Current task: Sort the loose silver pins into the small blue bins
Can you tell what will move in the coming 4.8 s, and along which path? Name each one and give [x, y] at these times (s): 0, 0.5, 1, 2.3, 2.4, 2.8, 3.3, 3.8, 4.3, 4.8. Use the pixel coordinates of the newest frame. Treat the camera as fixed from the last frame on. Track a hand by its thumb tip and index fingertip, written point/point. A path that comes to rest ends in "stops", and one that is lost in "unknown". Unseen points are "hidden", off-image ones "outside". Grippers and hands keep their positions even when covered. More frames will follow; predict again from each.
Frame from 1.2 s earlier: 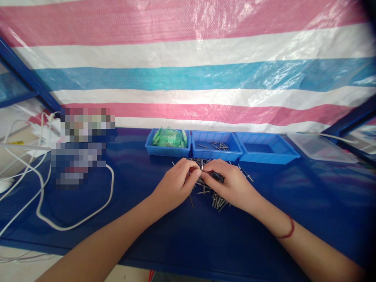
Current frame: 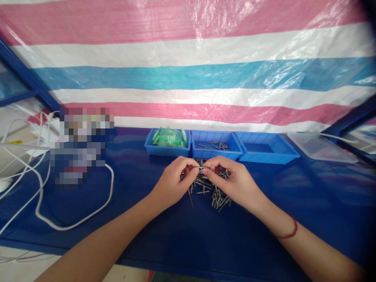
silver pin: [201, 168] [216, 145] hidden hidden hidden hidden hidden hidden hidden hidden
silver pin: hidden hidden hidden [200, 170] [201, 170] [216, 145] hidden hidden hidden hidden
silver pin: [191, 200] [191, 200] [191, 200] [191, 200] [191, 200] [191, 200] [191, 200] [185, 208] [201, 234] [201, 234]
left hand: [197, 171]/[198, 171] [196, 175]/[199, 175] [202, 192]/[198, 191] [197, 170]/[200, 172] [198, 171]/[201, 174] [186, 169]/[195, 171] [194, 185]/[194, 181] [194, 187]/[193, 186] [194, 180]/[195, 182] [197, 172]/[200, 168]
right hand: [204, 171]/[204, 172] [220, 148]/[223, 146] [210, 167]/[208, 170] [204, 173]/[207, 177] [205, 171]/[210, 178] [222, 146]/[225, 144] [200, 183]/[200, 184] [199, 185]/[198, 188] [198, 187]/[198, 186] [200, 177]/[197, 178]

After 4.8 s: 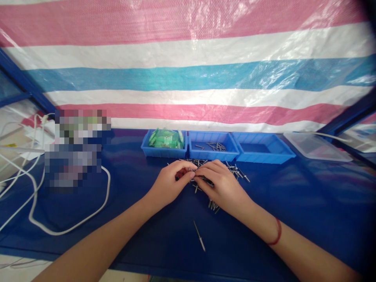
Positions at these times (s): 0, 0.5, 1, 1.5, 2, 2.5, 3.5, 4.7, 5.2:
silver pin: [200, 237] [200, 237] [200, 237] [200, 237] [200, 237] [186, 225] [200, 200] stops
silver pin: hidden hidden hidden hidden hidden hidden hidden [200, 166] [219, 148]
left hand: [193, 173]/[196, 170] [195, 175]/[199, 175] [198, 178]/[200, 176] [192, 172]/[191, 171] [187, 171]/[191, 165] [185, 176]/[188, 178] [190, 170]/[191, 172] [194, 174]/[195, 175] [188, 177]/[191, 176]
right hand: [197, 179]/[193, 180] [201, 174]/[199, 177] [202, 173]/[198, 176] [202, 170]/[197, 170] [206, 171]/[204, 173] [195, 253]/[198, 253] [198, 187]/[203, 190] [206, 170]/[203, 169] [223, 150]/[224, 150]

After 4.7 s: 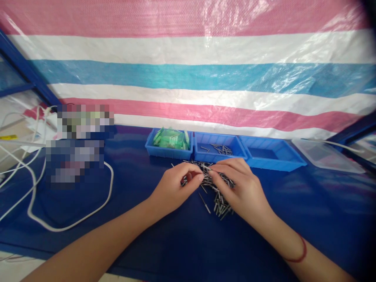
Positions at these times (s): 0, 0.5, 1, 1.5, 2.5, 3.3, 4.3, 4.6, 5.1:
silver pin: [207, 169] [227, 151] hidden hidden hidden hidden hidden hidden hidden
silver pin: hidden hidden hidden [200, 181] [204, 174] hidden hidden hidden hidden
silver pin: hidden hidden hidden hidden hidden [205, 188] [205, 175] stops
left hand: [201, 177]/[202, 178] [194, 180]/[196, 179] [198, 189]/[190, 184] [197, 179]/[197, 182] [201, 177]/[199, 178] [202, 188]/[203, 187] [205, 181]/[206, 177] [205, 179]/[205, 180] [204, 182]/[203, 181]
right hand: [214, 173]/[210, 172] [232, 153]/[231, 153] [215, 169]/[212, 171] [205, 182]/[203, 185] [209, 177]/[206, 176] [224, 159]/[222, 159] [211, 175]/[209, 180] [208, 178]/[209, 177] [208, 181]/[211, 183]

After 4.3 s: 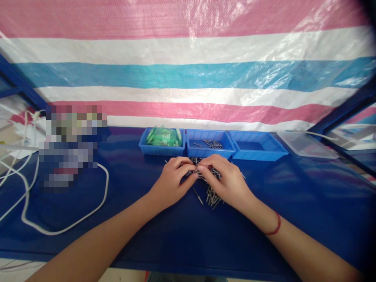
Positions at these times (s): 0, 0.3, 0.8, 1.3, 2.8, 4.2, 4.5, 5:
silver pin: hidden hidden hidden hidden [195, 166] [195, 165] [209, 139] hidden
left hand: [196, 175]/[198, 172] [196, 173]/[196, 174] [195, 176]/[195, 175] [191, 170]/[190, 171] [191, 168]/[188, 167] [192, 168]/[192, 164] [192, 170]/[195, 163] [188, 175]/[193, 177]
right hand: [200, 169]/[199, 174] [198, 172]/[200, 171] [199, 174]/[201, 176] [201, 170]/[200, 173] [199, 168]/[197, 171] [198, 167]/[194, 168] [212, 146]/[211, 152] [217, 182]/[220, 188]

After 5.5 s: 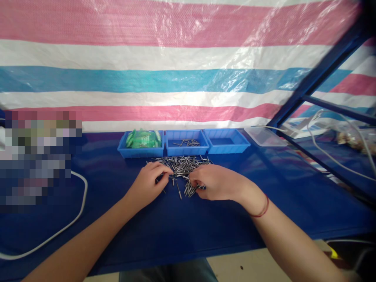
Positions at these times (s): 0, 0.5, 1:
silver pin: hidden [184, 175] [181, 166]
left hand: [168, 175]/[173, 176] [176, 179]/[180, 175] [184, 176]/[183, 178]
right hand: [203, 192]/[199, 192] [194, 185]/[192, 186] [182, 173]/[183, 171]

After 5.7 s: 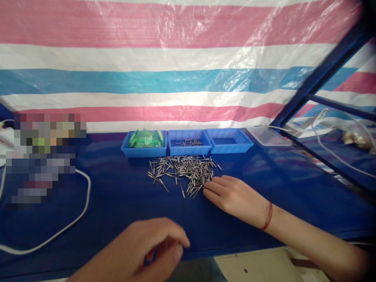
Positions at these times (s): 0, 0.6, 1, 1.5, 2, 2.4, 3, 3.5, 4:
left hand: [175, 255]/[185, 251] [179, 165]/[181, 170] [171, 164]/[170, 165] [173, 171]/[178, 171] [192, 193]/[192, 187] [181, 179]/[184, 178] [176, 169]/[177, 170] [175, 169]/[177, 167] [179, 175]/[182, 176]
right hand: [209, 192]/[210, 198] [175, 161]/[177, 163] [176, 161]/[172, 163] [189, 141]/[191, 138] [188, 163]/[189, 168] [184, 174]/[192, 175] [179, 173]/[179, 173] [183, 167]/[185, 167] [189, 145]/[194, 140]

